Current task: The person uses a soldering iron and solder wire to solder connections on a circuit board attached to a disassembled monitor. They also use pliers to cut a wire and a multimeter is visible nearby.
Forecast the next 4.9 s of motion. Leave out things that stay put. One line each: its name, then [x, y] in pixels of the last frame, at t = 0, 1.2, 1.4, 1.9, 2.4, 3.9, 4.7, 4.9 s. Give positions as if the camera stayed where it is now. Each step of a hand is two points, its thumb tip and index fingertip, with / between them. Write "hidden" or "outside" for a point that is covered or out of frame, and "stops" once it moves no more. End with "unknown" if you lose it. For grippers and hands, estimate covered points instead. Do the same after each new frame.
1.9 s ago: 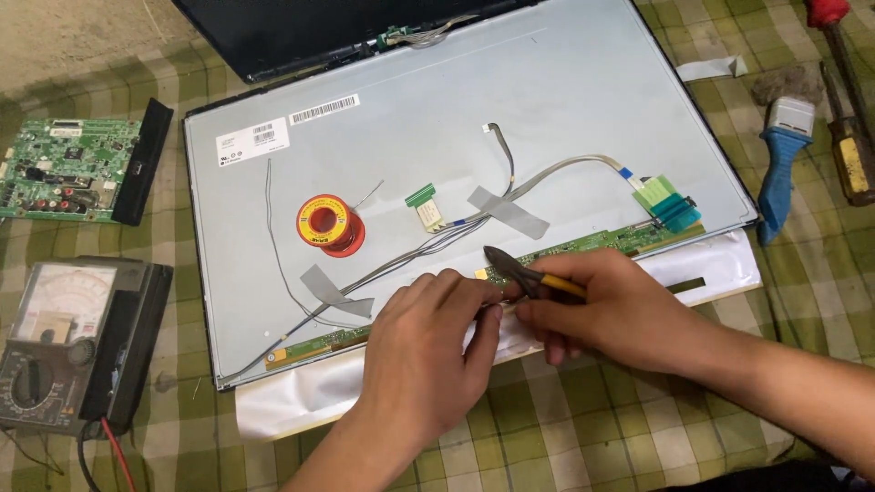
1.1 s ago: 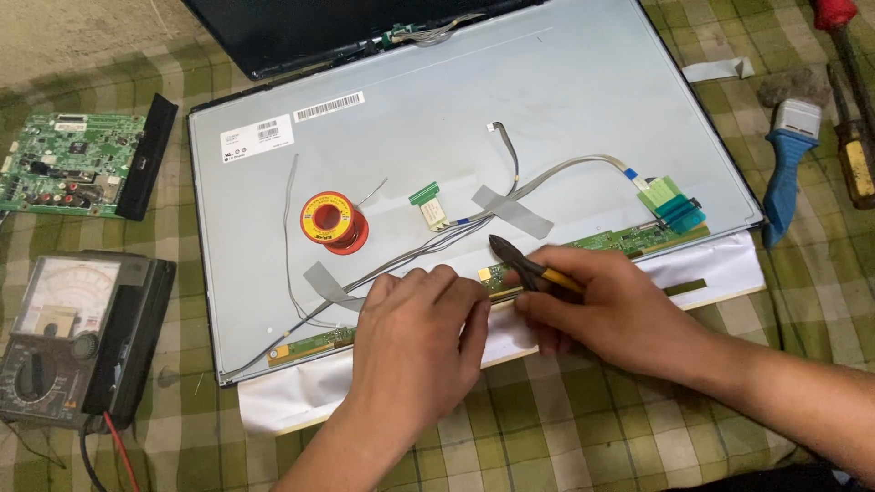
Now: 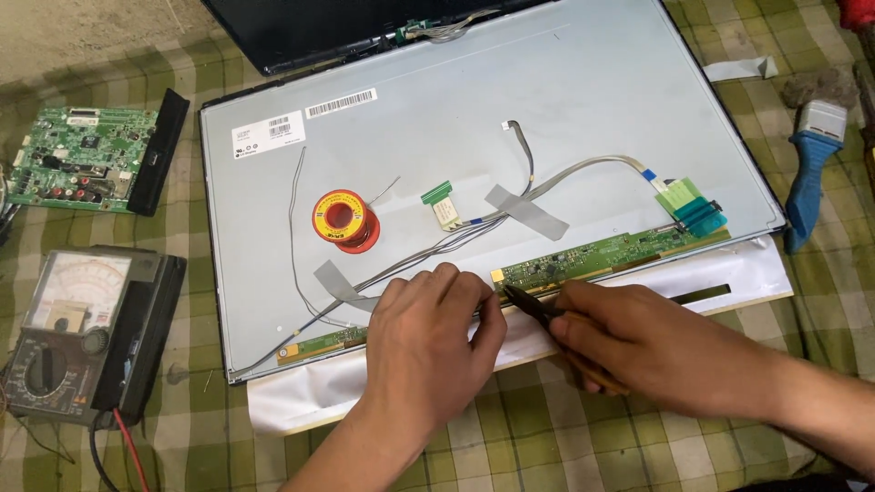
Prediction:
yellow-handled cutting pliers: [554, 323] [543, 312] [542, 308] [544, 327] [828, 45] [793, 118] stops
thin grey wire: [293, 246] [293, 245] [291, 245] [279, 244] hidden [260, 291] stops
left hand: [487, 293]/[474, 307] [493, 297]/[482, 312] [489, 299]/[488, 305] [435, 273]/[438, 275] [298, 227]/[263, 203] [485, 292]/[481, 290] [489, 296]/[489, 297] [490, 295]/[493, 299]
right hand: [554, 321]/[583, 360] [552, 324]/[579, 351] [549, 321]/[576, 346] [552, 335]/[571, 366] [850, 44]/[851, 87] [530, 274]/[536, 283] [538, 281]/[514, 269] [528, 289]/[508, 278]

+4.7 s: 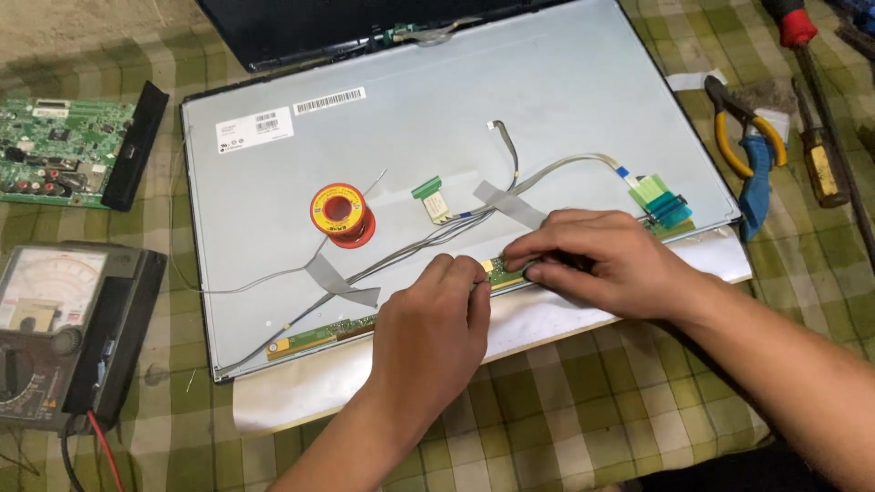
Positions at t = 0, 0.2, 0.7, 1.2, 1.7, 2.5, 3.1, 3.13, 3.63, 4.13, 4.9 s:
red and yellow solder spool: [343, 215] [343, 215] [343, 215] [343, 215] [343, 215] [343, 215] [343, 215] [343, 215] [343, 215] [343, 215] [330, 185]
left hand: [479, 283]/[479, 284] [481, 282]/[483, 286] [483, 285]/[484, 277] [495, 291]/[500, 266] [498, 285]/[500, 264] [494, 273]/[497, 270] [498, 284]/[503, 273] [498, 285]/[503, 272] [479, 276]/[478, 262] [401, 227]/[332, 163] [354, 198]/[307, 153]
right hand: [526, 266]/[504, 254] [517, 274]/[499, 264] [520, 275]/[506, 259] [520, 278]/[507, 254] [519, 279]/[508, 258] [527, 267]/[517, 248] [523, 270]/[518, 253] [523, 270]/[518, 253] [516, 278]/[514, 258] [742, 103]/[739, 96] outside

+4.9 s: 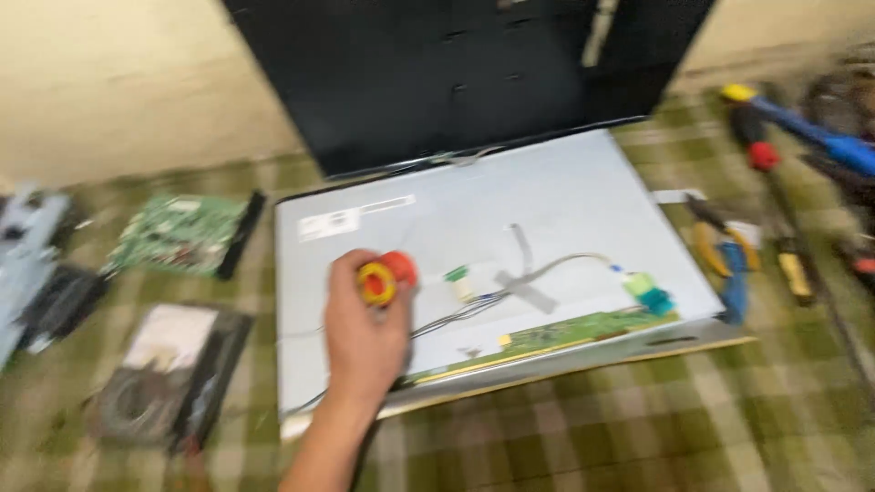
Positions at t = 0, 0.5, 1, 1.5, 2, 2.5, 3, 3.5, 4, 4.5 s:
red and yellow solder spool: [386, 277] [383, 282] [471, 347] [456, 333] [385, 283] [423, 310] [473, 366] [481, 367] [493, 366] [497, 369]
orange soldering iron: hidden hidden hidden [654, 249] [648, 239] [644, 245] [650, 254] [657, 280] [641, 294] [636, 299]
silver foil cover flap: [526, 372] [526, 372] [526, 372] [526, 372] [526, 372] [526, 372] [513, 385] [522, 384] stops
left hand: [402, 287]/[372, 255] [389, 271]/[368, 257] [482, 349]/[469, 320] [461, 332]/[453, 307] [385, 282]/[376, 266] [425, 298]/[416, 297] [491, 374]/[476, 364] [491, 364]/[485, 357] [494, 368]/[486, 358] [497, 369]/[489, 354]

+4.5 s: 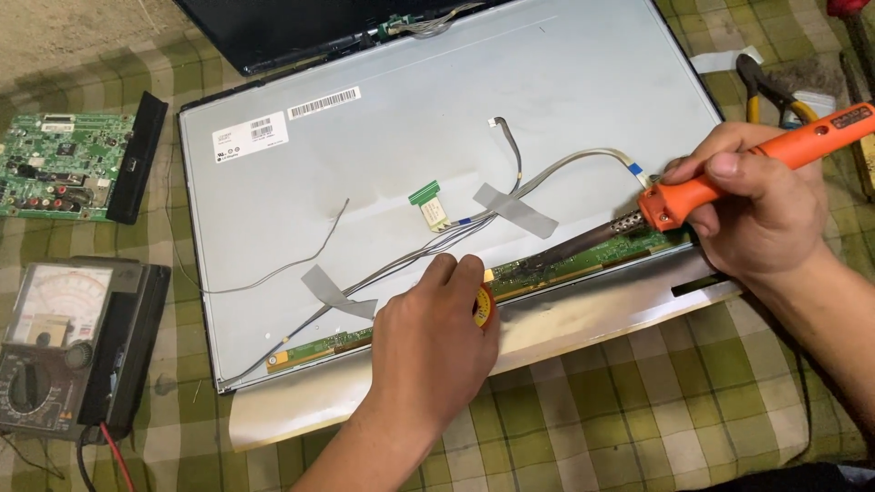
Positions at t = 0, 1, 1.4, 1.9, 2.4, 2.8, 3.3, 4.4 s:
red and yellow solder spool: [481, 307] [486, 309] [490, 308] [442, 279] [438, 279] [432, 278] [470, 316] [479, 314]
orange soldering iron: [667, 206] [672, 217] [673, 216] [675, 212] [700, 188] [686, 195] [684, 200] [684, 204]
left hand: [482, 307]/[471, 289] [483, 306]/[473, 289] [481, 312]/[476, 289] [450, 260]/[438, 263] [468, 271]/[429, 221] [448, 267]/[427, 243] [469, 307]/[475, 269] [480, 305]/[484, 271]
right hand: [718, 164]/[682, 171] [729, 181]/[693, 184] [730, 178]/[694, 181] [735, 173]/[700, 177] [769, 140]/[726, 162] [752, 150]/[711, 161] [744, 152]/[699, 171] [745, 157]/[700, 169]

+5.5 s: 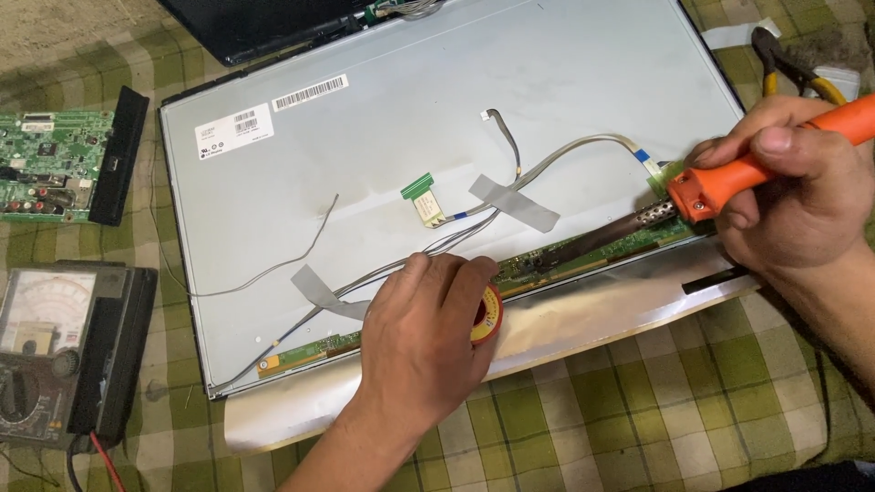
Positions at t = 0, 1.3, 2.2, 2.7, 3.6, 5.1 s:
red and yellow solder spool: [484, 314] [378, 254] stops
orange soldering iron: [697, 194] [717, 158] [719, 147] [721, 144] [717, 148] [714, 152]
left hand: [475, 306]/[486, 269] [535, 330]/[530, 292] [476, 306]/[503, 280] [471, 306]/[503, 290] [494, 272]/[492, 266] [501, 271]/[494, 270]
right hand: [767, 139]/[716, 159] [800, 102]/[750, 127] [806, 95]/[767, 121] [809, 93]/[759, 120] [810, 94]/[751, 124] [794, 95]/[744, 135]

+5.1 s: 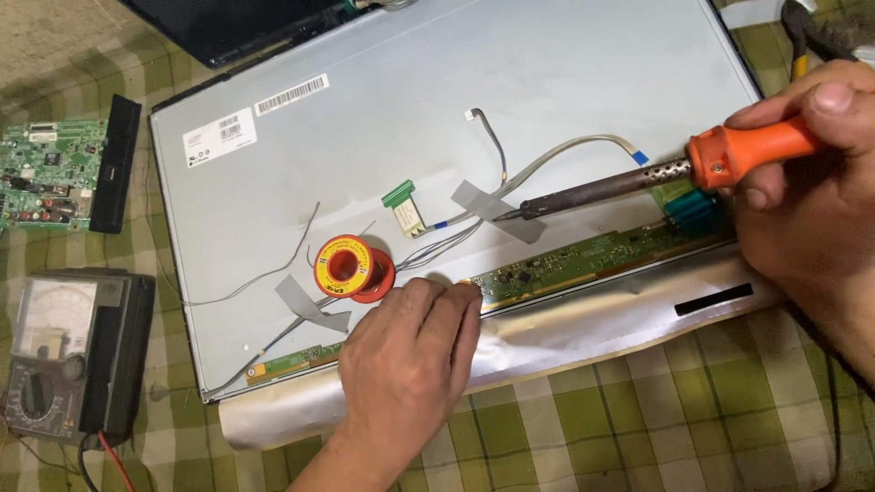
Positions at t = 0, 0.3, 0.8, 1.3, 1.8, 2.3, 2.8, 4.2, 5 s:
orange soldering iron: [718, 157] [715, 162] [706, 178] [685, 207] [672, 218] [663, 225] [659, 227] [681, 207] [680, 206]
right hand: [812, 93]/[753, 137] [782, 145]/[809, 109] [768, 159]/[790, 117] [747, 176]/[709, 183] [743, 177]/[702, 189] [733, 184]/[694, 193] [724, 189]/[687, 196] [751, 161]/[701, 179] [748, 162]/[705, 177]

